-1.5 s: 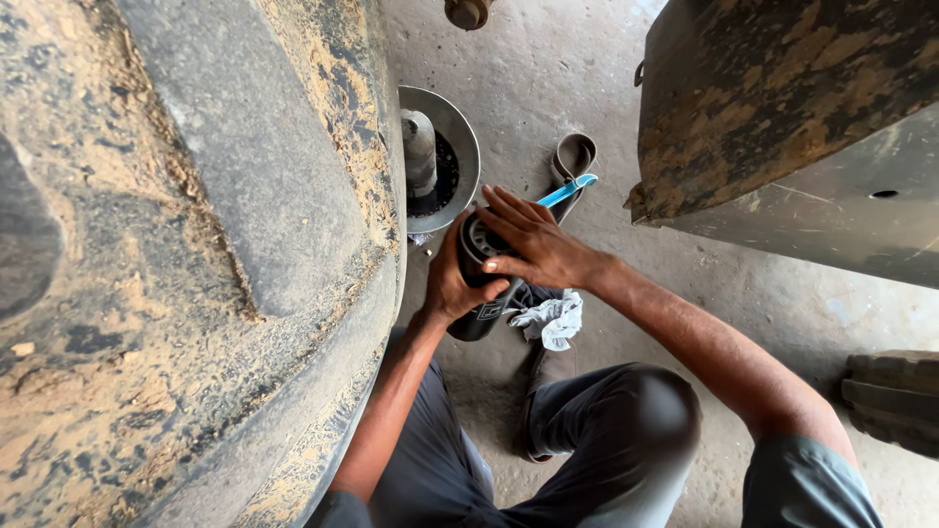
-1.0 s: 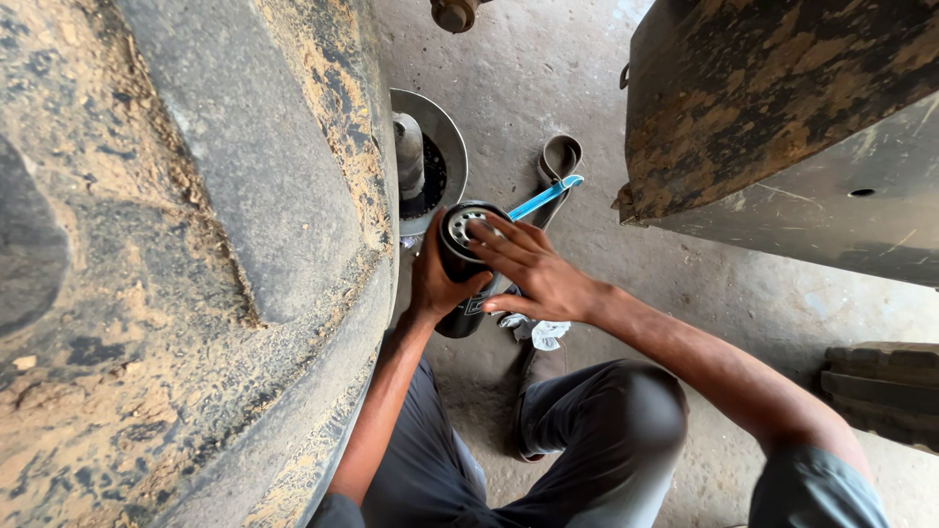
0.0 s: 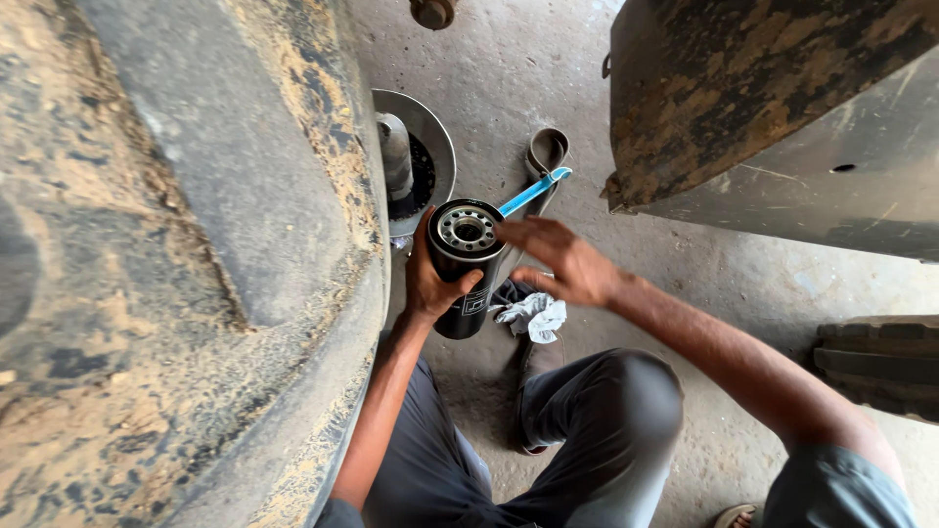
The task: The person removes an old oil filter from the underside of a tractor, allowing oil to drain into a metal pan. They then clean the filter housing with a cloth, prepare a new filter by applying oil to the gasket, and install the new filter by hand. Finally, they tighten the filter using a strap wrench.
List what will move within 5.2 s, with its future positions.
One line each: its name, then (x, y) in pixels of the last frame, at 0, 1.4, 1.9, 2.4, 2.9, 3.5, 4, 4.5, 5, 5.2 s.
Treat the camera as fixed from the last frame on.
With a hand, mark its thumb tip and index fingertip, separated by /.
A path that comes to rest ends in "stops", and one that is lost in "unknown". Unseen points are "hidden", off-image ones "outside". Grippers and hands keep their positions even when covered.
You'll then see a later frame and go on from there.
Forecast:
black cylindrical oil filter: (464, 270) (480, 295) (474, 289) (485, 231) (445, 75) outside outside outside outside outside
crumpled white rag: (536, 315) (536, 315) (542, 305) (477, 297) stops
left hand: (477, 276)/(431, 210) (487, 286)/(449, 226) (477, 272)/(439, 219) (422, 180)/(427, 166) (336, 78)/(369, 39) outside outside outside outside outside
right hand: (515, 279)/(499, 231) (503, 220)/(495, 209) (540, 299)/(543, 294) (553, 234)/(536, 225) (484, 165)/(550, 107) outside outside outside outside outside

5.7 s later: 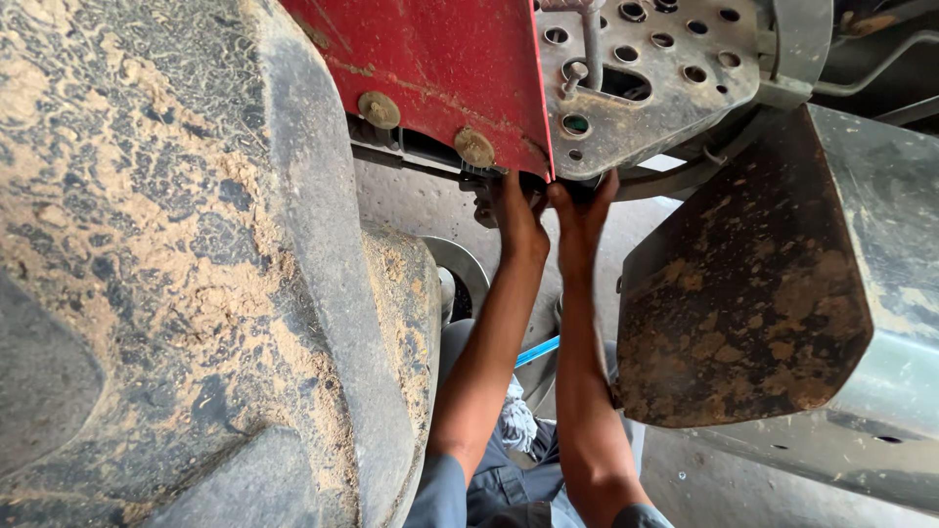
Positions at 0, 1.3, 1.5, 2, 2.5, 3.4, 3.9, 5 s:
left hand: (512, 164)/(515, 154) (504, 162)/(508, 155) (499, 176)/(508, 163) (485, 182)/(498, 165) (466, 192)/(486, 177) (534, 202)/(535, 201) stops
right hand: (559, 186)/(604, 156) (586, 187)/(612, 152) (597, 176)/(608, 154) (595, 175)/(602, 160) (604, 182)/(606, 167) (577, 191)/(599, 154) (590, 174)/(605, 150) (586, 188)/(600, 161)

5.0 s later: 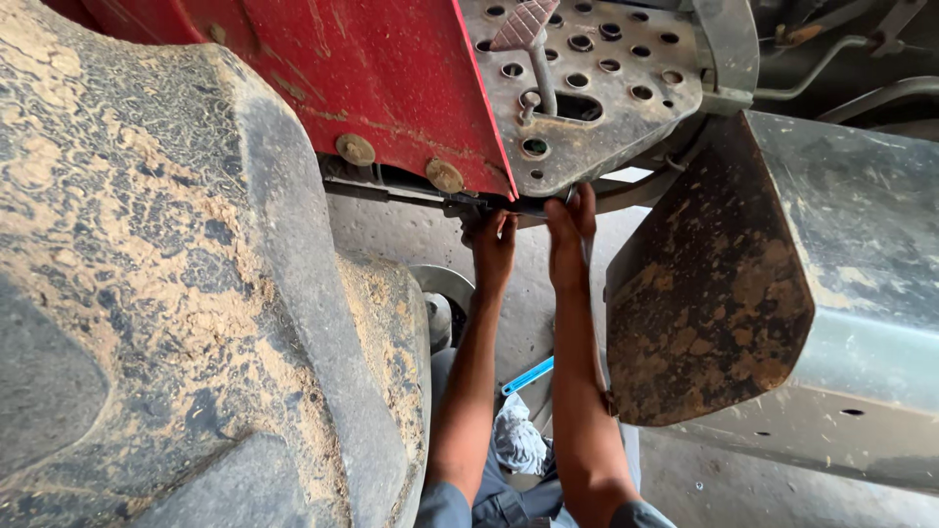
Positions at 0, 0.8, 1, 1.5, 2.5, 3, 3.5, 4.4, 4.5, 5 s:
right hand: (556, 200)/(568, 174) (563, 207)/(578, 174) (571, 190)/(565, 183) (573, 188)/(561, 190) (579, 183)/(565, 194) (572, 185)/(570, 175) (570, 193)/(565, 169) (561, 180)/(567, 160) (563, 175)/(566, 159) (569, 176)/(561, 171)

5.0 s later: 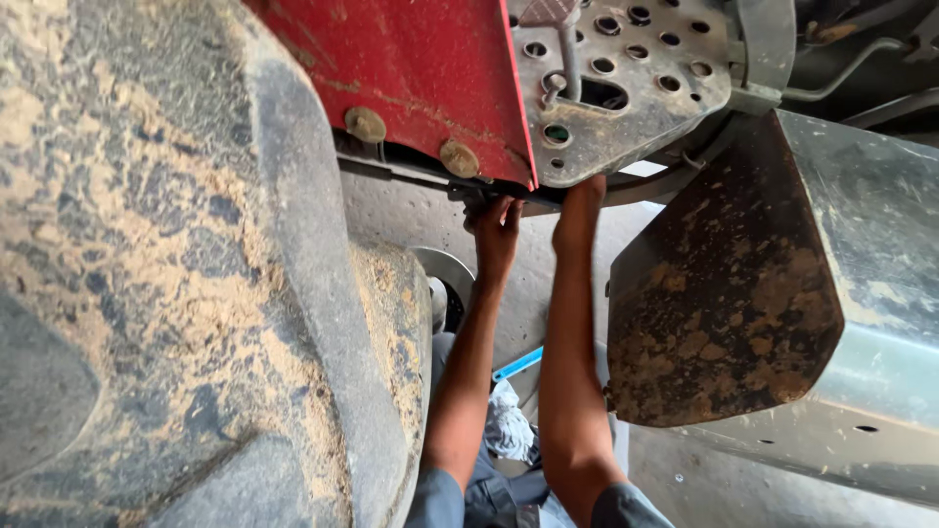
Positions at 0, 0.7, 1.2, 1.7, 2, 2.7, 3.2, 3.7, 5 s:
right hand: (585, 168)/(576, 162) (588, 171)/(584, 154) (574, 183)/(576, 171) (577, 174)/(574, 158) (589, 167)/(579, 157) (581, 171)/(577, 160) (580, 170)/(574, 159) (580, 165)/(578, 154) (574, 173)/(575, 159)

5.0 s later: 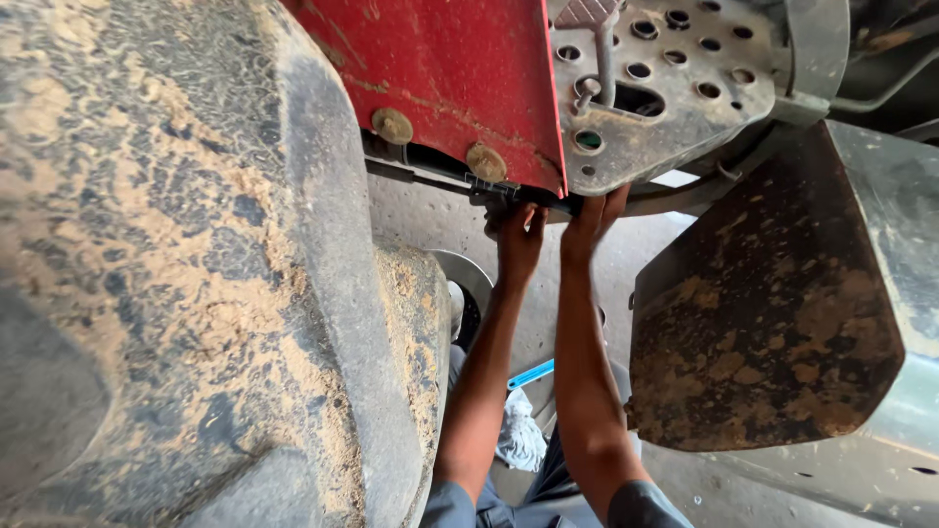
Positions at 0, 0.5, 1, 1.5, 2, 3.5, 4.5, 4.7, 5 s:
blue-handled strap wrench: (543, 370) (543, 370) (543, 370) (546, 340) (548, 343) (582, 274) (584, 231) (576, 238) (569, 242)
left hand: (544, 211)/(544, 213) (550, 209)/(541, 207) (557, 203)/(550, 190) (547, 199)/(539, 191) (550, 198)/(544, 180) (592, 295)/(575, 249) (576, 255)/(566, 230) (558, 264)/(557, 246) (521, 298)/(525, 285)
right hand: (599, 181)/(600, 167) (607, 177)/(607, 161) (563, 262)/(570, 246) (559, 344)/(556, 340) (543, 329)/(543, 330) (543, 314)/(564, 290) (618, 193)/(624, 166) (553, 261)/(547, 241) (531, 265)/(526, 288)

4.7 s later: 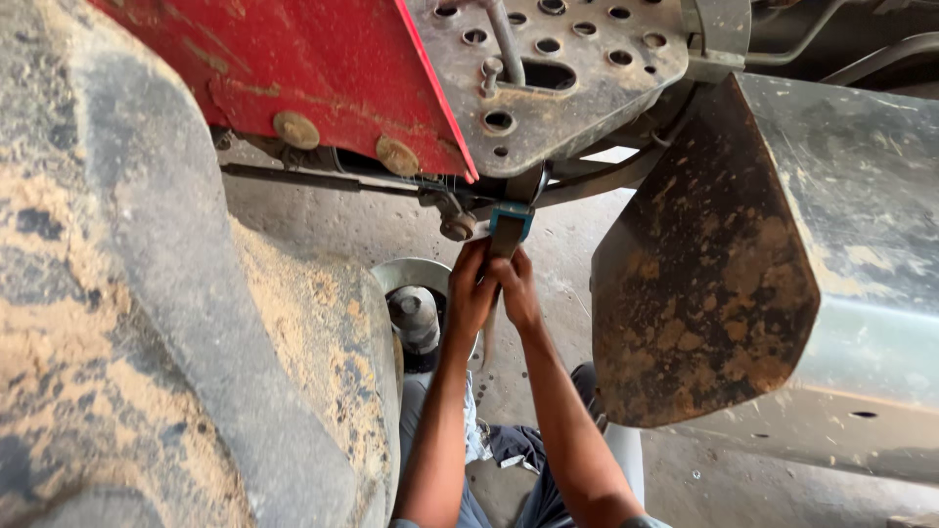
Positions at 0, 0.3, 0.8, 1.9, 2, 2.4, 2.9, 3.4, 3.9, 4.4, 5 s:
black cylindrical oil filter: (440, 182) (440, 182) (437, 192) (435, 172) (430, 166) (432, 182) (422, 144) (429, 166) (431, 159) stops
blue-handled strap wrench: (508, 232) (503, 236) (491, 240) (496, 226) (496, 214) (504, 239) (492, 197) (494, 229) (495, 221) (497, 230) (498, 221)
left hand: (499, 262)/(496, 243) (457, 304)/(461, 290) (496, 249)/(487, 245) (491, 247)/(488, 251) (490, 237)/(486, 255) (497, 261)/(496, 253) (485, 234)/(487, 252) (483, 256)/(483, 242) (484, 248)/(492, 257) (452, 260)/(480, 249) (431, 251)/(457, 243)
right hand: (496, 259)/(490, 239) (474, 267)/(474, 292) (475, 258)/(473, 267) (473, 260)/(476, 266) (469, 266)/(470, 267) (481, 269)/(484, 269) (465, 258)/(464, 262) (472, 261)/(474, 264) (476, 274)/(481, 255) (481, 268)/(475, 264) (482, 262)/(475, 273)

